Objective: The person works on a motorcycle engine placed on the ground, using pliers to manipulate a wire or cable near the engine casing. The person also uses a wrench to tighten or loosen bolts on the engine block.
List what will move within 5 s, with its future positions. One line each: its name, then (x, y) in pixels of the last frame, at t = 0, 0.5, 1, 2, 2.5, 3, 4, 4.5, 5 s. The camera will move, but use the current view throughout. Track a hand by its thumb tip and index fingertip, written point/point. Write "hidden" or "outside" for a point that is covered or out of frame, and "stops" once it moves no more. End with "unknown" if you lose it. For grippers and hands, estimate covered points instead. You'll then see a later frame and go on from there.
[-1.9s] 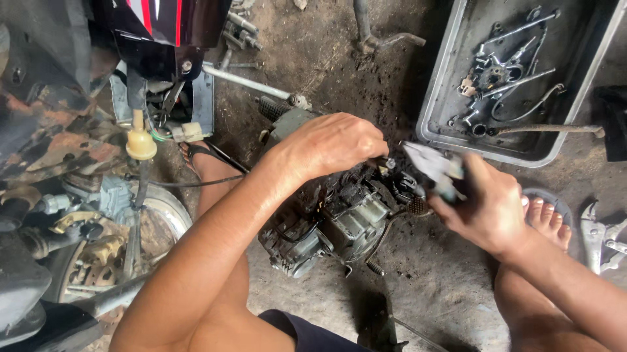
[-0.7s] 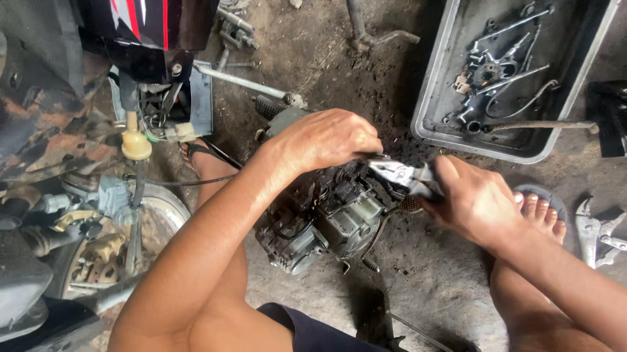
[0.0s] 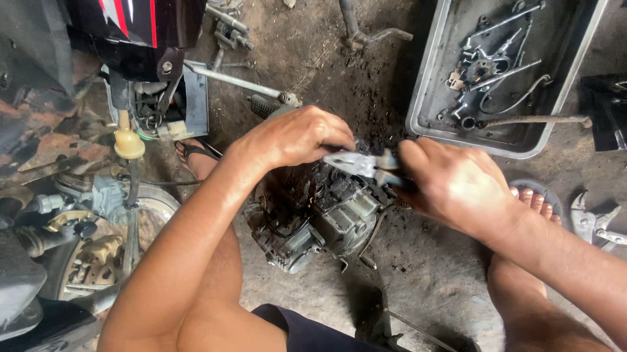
combination pliers with teal handles: (374, 167) (373, 160) (401, 147) (422, 148) (383, 164) (394, 151) (419, 173) (409, 157) (402, 152)
short screwdriver with dark handle: (333, 150) (315, 144) (360, 151) (363, 137) (336, 143) (325, 138) (377, 153) (367, 154) (360, 153)
left hand: (325, 154)/(355, 149) (331, 143)/(341, 138) (355, 136)/(349, 147) (353, 151)/(359, 143) (339, 152)/(353, 145) (339, 140)/(346, 134) (354, 142)/(367, 148) (347, 137)/(368, 144) (346, 140)/(357, 146)
right hand: (398, 183)/(418, 169) (394, 163)/(412, 159) (411, 176)/(424, 153) (416, 174)/(429, 151) (404, 181)/(424, 167) (409, 170)/(424, 156) (420, 187)/(439, 170) (424, 181)/(446, 167) (416, 174)/(433, 166)

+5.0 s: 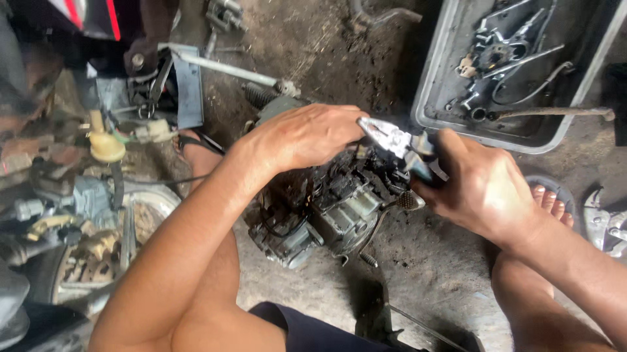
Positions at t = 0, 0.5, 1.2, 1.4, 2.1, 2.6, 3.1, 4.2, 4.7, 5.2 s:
combination pliers with teal handles: (408, 149) (406, 155) (422, 166) (412, 161) (407, 140) (405, 125) (399, 105) (463, 139) (531, 180) (569, 220)
short screwdriver with dark handle: (362, 149) (355, 149) (369, 154) (367, 151) (360, 141) (353, 128) (350, 123) (368, 129) (348, 131) (246, 107)
left hand: (347, 134)/(359, 141) (342, 137)/(366, 140) (347, 133)/(365, 142) (353, 134)/(367, 143) (341, 125)/(382, 126) (337, 137)/(357, 126) (342, 135)/(357, 131) (361, 116)/(366, 118) (353, 126)/(358, 119) (282, 86)/(275, 79)
right hand: (422, 172)/(442, 165) (419, 174)/(440, 164) (413, 185)/(445, 159) (417, 179)/(440, 161) (424, 168)/(441, 158) (413, 162)/(426, 140) (405, 156)/(421, 136) (461, 179)/(486, 170) (528, 202)/(561, 181) (568, 347)/(576, 344)

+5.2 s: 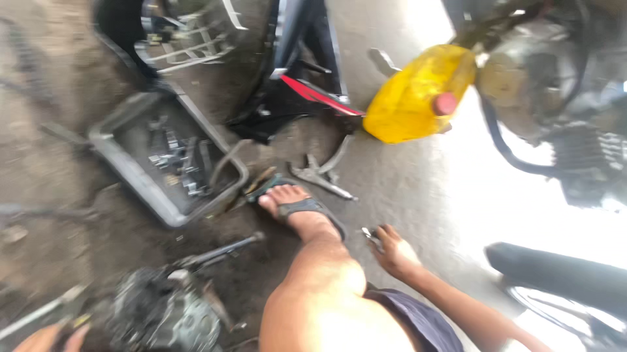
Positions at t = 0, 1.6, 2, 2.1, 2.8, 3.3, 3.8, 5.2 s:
short screwdriver with dark handle: (71, 329) hidden hidden hidden outside outside outside outside
dirty plastic bottle: hidden hidden hidden hidden outside (159, 206) (153, 215) (143, 209)
left hand: (90, 286)/(81, 287) outside outside outside outside outside outside outside/(46, 348)

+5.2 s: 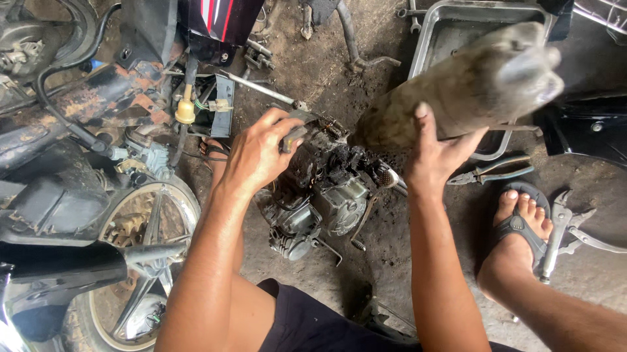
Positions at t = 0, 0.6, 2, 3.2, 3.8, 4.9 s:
short screwdriver with dark handle: (294, 137) (262, 148) (319, 167) (265, 211) (336, 245) (338, 250)
dirty plastic bottle: (456, 96) (505, 157) (583, 191) stops
thin T-handle socket wrench: (395, 316) (395, 316) (395, 316) (374, 320) (345, 286) (374, 277)
left hand: (295, 141)/(301, 124) (273, 161)/(272, 140) (329, 178)/(323, 171) (273, 216)/(276, 208) (336, 251)/(339, 244) (332, 253)/(340, 250)
right hand: (424, 108)/(484, 97) (575, 134)/(527, 119) (458, 182)/(465, 175) (362, 280)/(358, 271) (360, 276)/(370, 292) (373, 269)/(373, 281)

